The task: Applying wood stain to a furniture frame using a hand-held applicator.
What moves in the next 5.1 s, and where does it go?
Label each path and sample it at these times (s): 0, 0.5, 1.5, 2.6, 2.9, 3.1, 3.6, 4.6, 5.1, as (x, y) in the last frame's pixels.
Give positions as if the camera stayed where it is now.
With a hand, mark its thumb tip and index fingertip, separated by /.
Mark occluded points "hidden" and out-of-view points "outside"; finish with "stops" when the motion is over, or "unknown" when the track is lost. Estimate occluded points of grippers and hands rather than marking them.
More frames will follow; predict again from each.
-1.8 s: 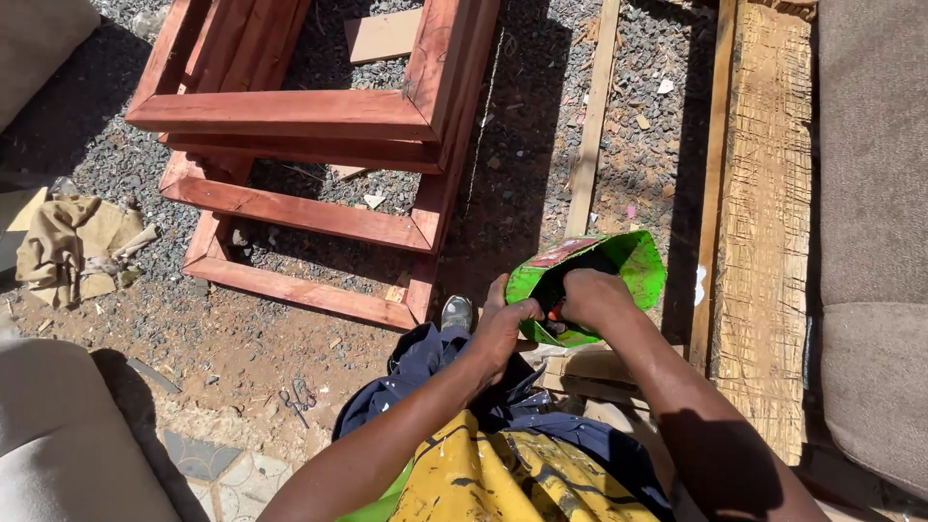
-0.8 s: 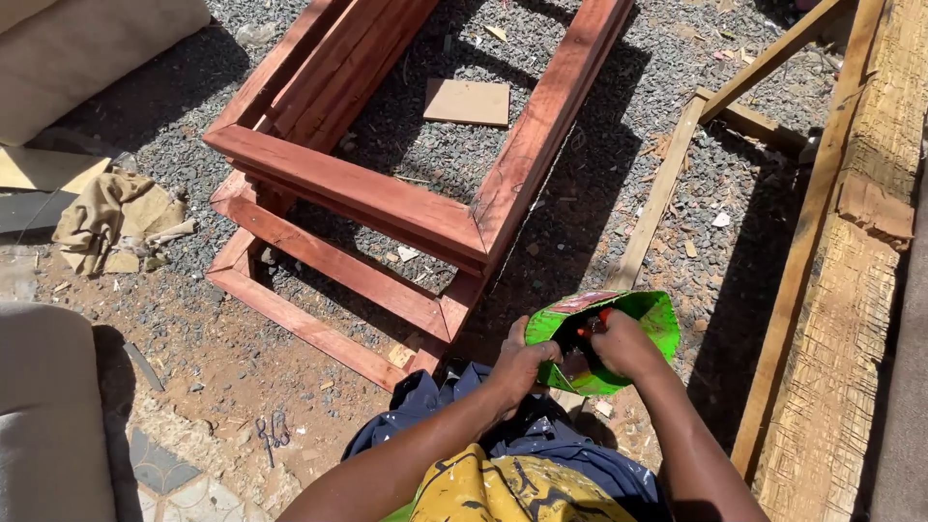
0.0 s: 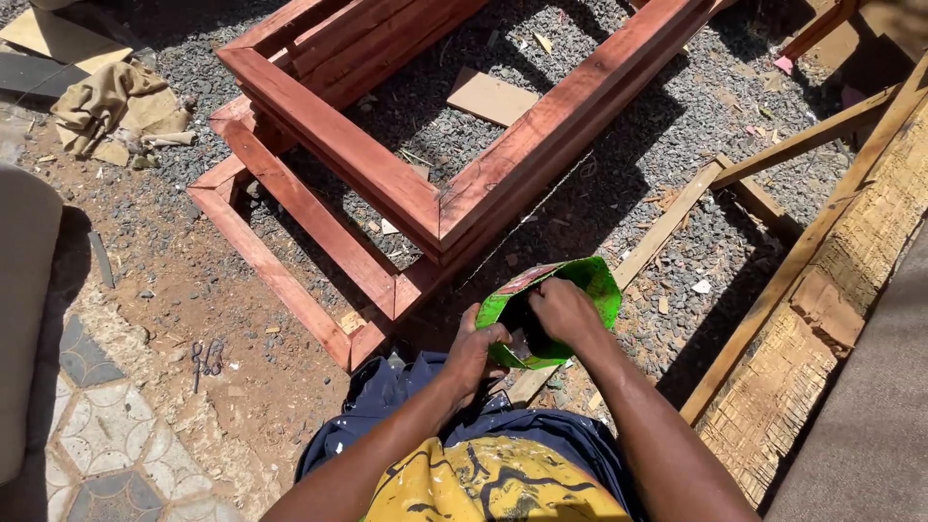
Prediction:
green cut plastic stain container: (548, 310) (540, 305) (534, 300) (539, 305) (523, 300) (502, 307) (435, 325) (385, 347) (372, 352)
stain-soaked sponge applicator: (512, 330) (523, 315) (518, 318) (531, 316) (516, 313) (483, 317) (405, 346) (381, 340) (385, 349)
left hand: (511, 336)/(477, 307) (503, 334)/(468, 309) (494, 331)/(464, 297) (500, 334)/(470, 302) (483, 328)/(454, 303) (460, 335)/(438, 309) (392, 354)/(377, 329) (340, 377)/(335, 344) (327, 381)/(322, 346)
right hand: (537, 298)/(545, 313) (532, 312)/(535, 308) (545, 330)/(516, 310) (534, 324)/(521, 301) (517, 324)/(513, 287) (486, 327)/(485, 294) (412, 359)/(418, 349) (378, 361)/(393, 333) (391, 362)/(388, 324)

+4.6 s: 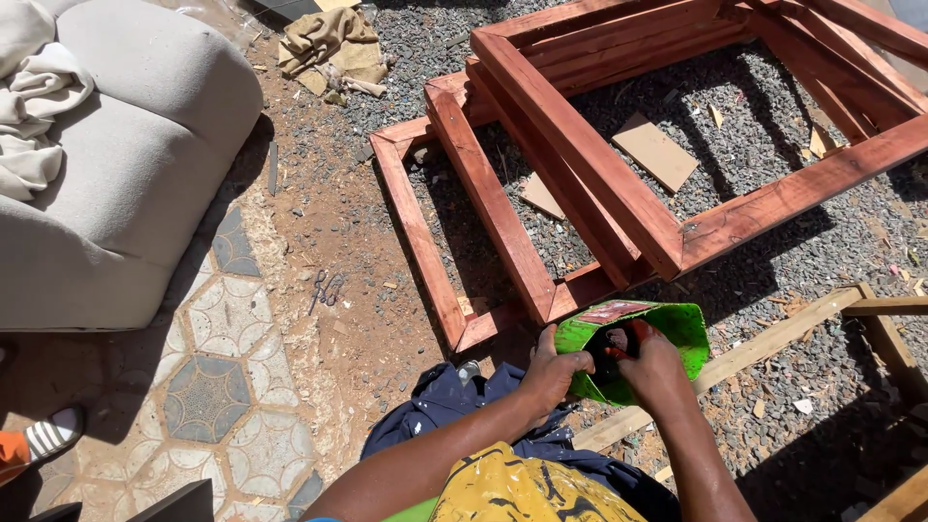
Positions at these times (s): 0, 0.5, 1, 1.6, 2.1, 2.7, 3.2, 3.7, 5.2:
stain-soaked sponge applicator: (616, 341) (619, 350) (628, 351) (628, 351) (622, 349) (636, 348) (636, 344) (633, 355) (696, 344)
right hand: (614, 360)/(627, 339) (627, 365)/(625, 329) (641, 369)/(626, 348) (621, 366)/(632, 338) (633, 368)/(631, 351) (640, 364)/(631, 342) (635, 357)/(639, 348) (651, 369)/(643, 365) (710, 356)/(706, 346)

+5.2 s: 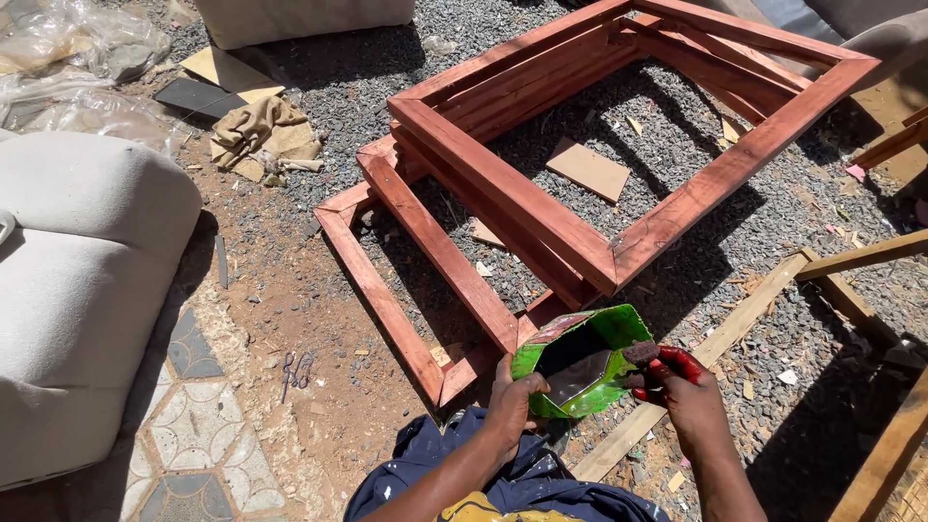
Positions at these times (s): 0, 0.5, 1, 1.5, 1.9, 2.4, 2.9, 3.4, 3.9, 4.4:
green cut plastic stain container: (581, 361) (582, 359) (570, 308) (577, 271) (575, 271) (596, 258) (600, 255) (604, 260) (609, 237) (586, 254)
stain-soaked sponge applicator: (639, 357) (710, 348) (660, 354) (672, 261) (661, 261) (636, 298) (627, 288) (695, 214) (664, 250) (605, 324)
left hand: (544, 388)/(514, 354) (541, 383)/(512, 347) (540, 346)/(500, 322) (556, 314)/(546, 299) (559, 315)/(546, 298) (579, 298)/(571, 285) (586, 297)/(576, 279) (593, 300)/(576, 283) (597, 282)/(583, 264) (577, 309)/(562, 290)
right hand: (654, 366)/(649, 358) (709, 358)/(706, 338) (664, 356)/(671, 355) (666, 264)/(668, 266) (655, 265)/(662, 261) (633, 296)/(638, 295) (635, 276)/(639, 278) (698, 218)/(701, 220) (664, 250)/(669, 254) (597, 321)/(607, 316)

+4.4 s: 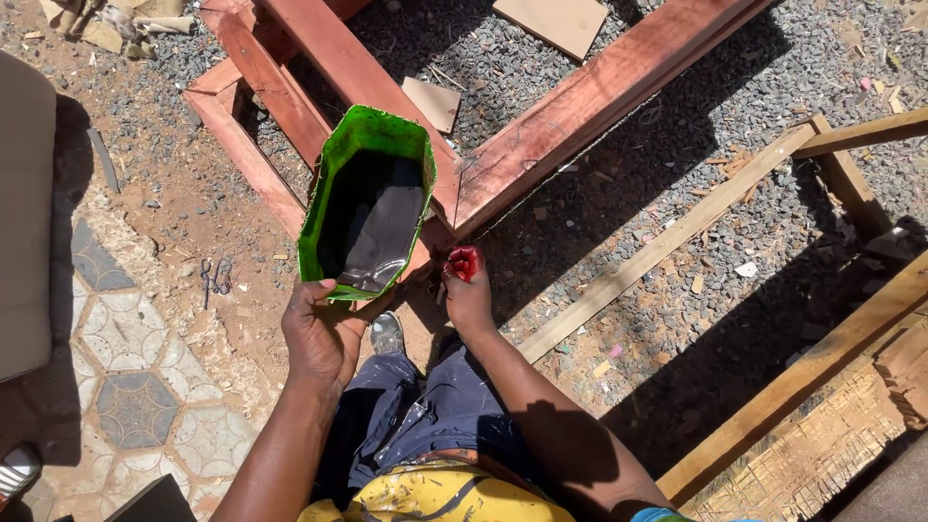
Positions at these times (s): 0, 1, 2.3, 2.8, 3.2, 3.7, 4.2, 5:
green cut plastic stain container: (367, 204) (370, 224) (408, 206) (409, 195) (403, 177) (386, 191) (350, 216) (466, 116)
stain-soaked sponge applicator: (451, 267) (466, 242) (573, 142) (646, 86) (488, 220) (479, 227) (511, 205) (670, 59)
left hand: (335, 290)/(332, 257) (337, 303)/(318, 262) (372, 280)/(359, 237) (371, 270)/(367, 232) (371, 259)/(365, 209) (342, 264)/(336, 225) (288, 290)/(291, 238) (424, 178)/(423, 151)
right hand: (443, 263)/(452, 257) (468, 231)/(482, 224) (570, 143)/(594, 126) (641, 101)/(657, 73) (490, 228)/(503, 205) (483, 224)/(496, 209) (511, 208)/(525, 190) (671, 78)/(687, 50)

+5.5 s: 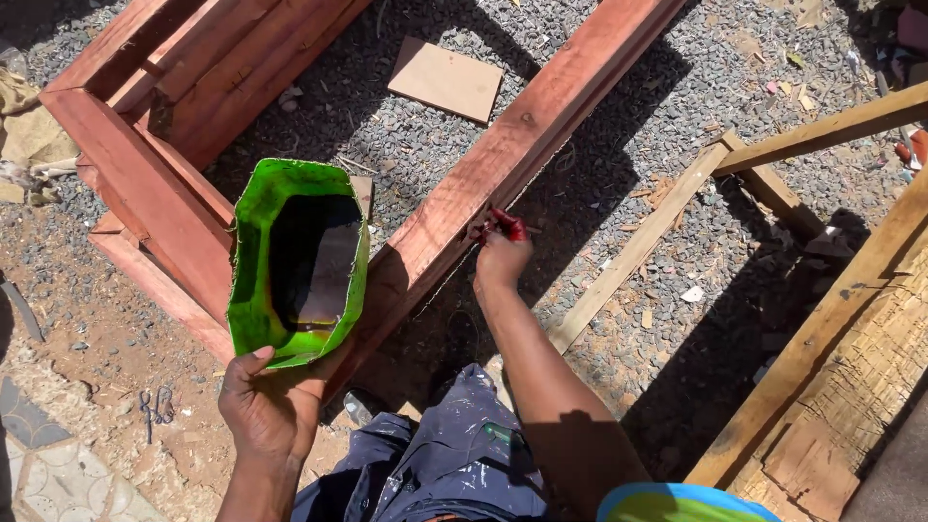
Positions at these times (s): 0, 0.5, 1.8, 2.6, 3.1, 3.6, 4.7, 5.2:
green cut plastic stain container: (299, 262) (309, 265) (314, 287) (328, 274) (404, 308) (440, 327) (478, 363) (470, 398)
stain-soaked sponge applicator: (483, 228) (434, 281) (446, 281) (489, 254) (469, 297) (451, 336) (466, 370) (481, 367)
left hand: (272, 351)/(270, 303) (288, 352)/(284, 305) (281, 365)/(280, 318) (296, 357)/(288, 317) (349, 372)/(331, 318) (386, 375)/(365, 317) (422, 404)/(402, 343) (417, 440)/(397, 365)
right hand: (487, 227)/(495, 211) (443, 283)/(455, 259) (451, 278)/(461, 259) (489, 255)/(493, 227) (450, 286)/(447, 279) (464, 323)/(478, 324) (465, 353)/(495, 358) (490, 353)/(509, 374)

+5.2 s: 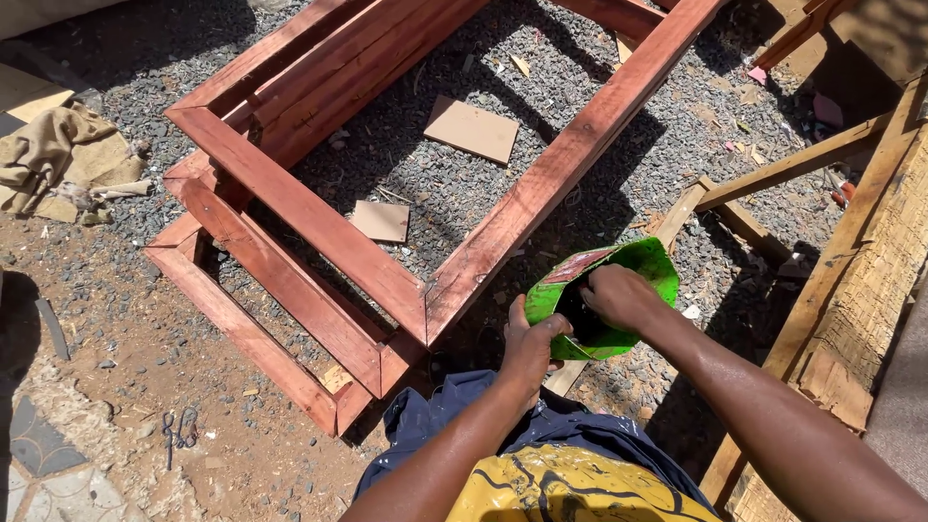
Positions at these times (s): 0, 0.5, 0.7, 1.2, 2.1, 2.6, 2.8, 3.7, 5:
green cut plastic stain container: (600, 299) (600, 304) (598, 300) (597, 294) (656, 213) (639, 139) (611, 121) (558, 117) (546, 115)
stain-soaked sponge applicator: (580, 305) (593, 302) (588, 299) (597, 307) (721, 177) (718, 169) (682, 187) (625, 121) (585, 193)
left hand: (570, 323)/(520, 295) (571, 324)/(523, 298) (569, 323)/(519, 298) (566, 318)/(517, 294) (638, 243)/(594, 231) (630, 179)/(590, 173) (594, 170)/(580, 164) (543, 158)/(535, 159) (538, 153)/(528, 145)
right hand: (586, 294)/(603, 312) (616, 311)/(611, 303) (609, 309)/(604, 301) (617, 315)/(595, 289) (722, 190)/(717, 168) (717, 171)/(718, 160) (683, 186)/(683, 183) (620, 130)/(623, 121) (580, 197)/(582, 186)

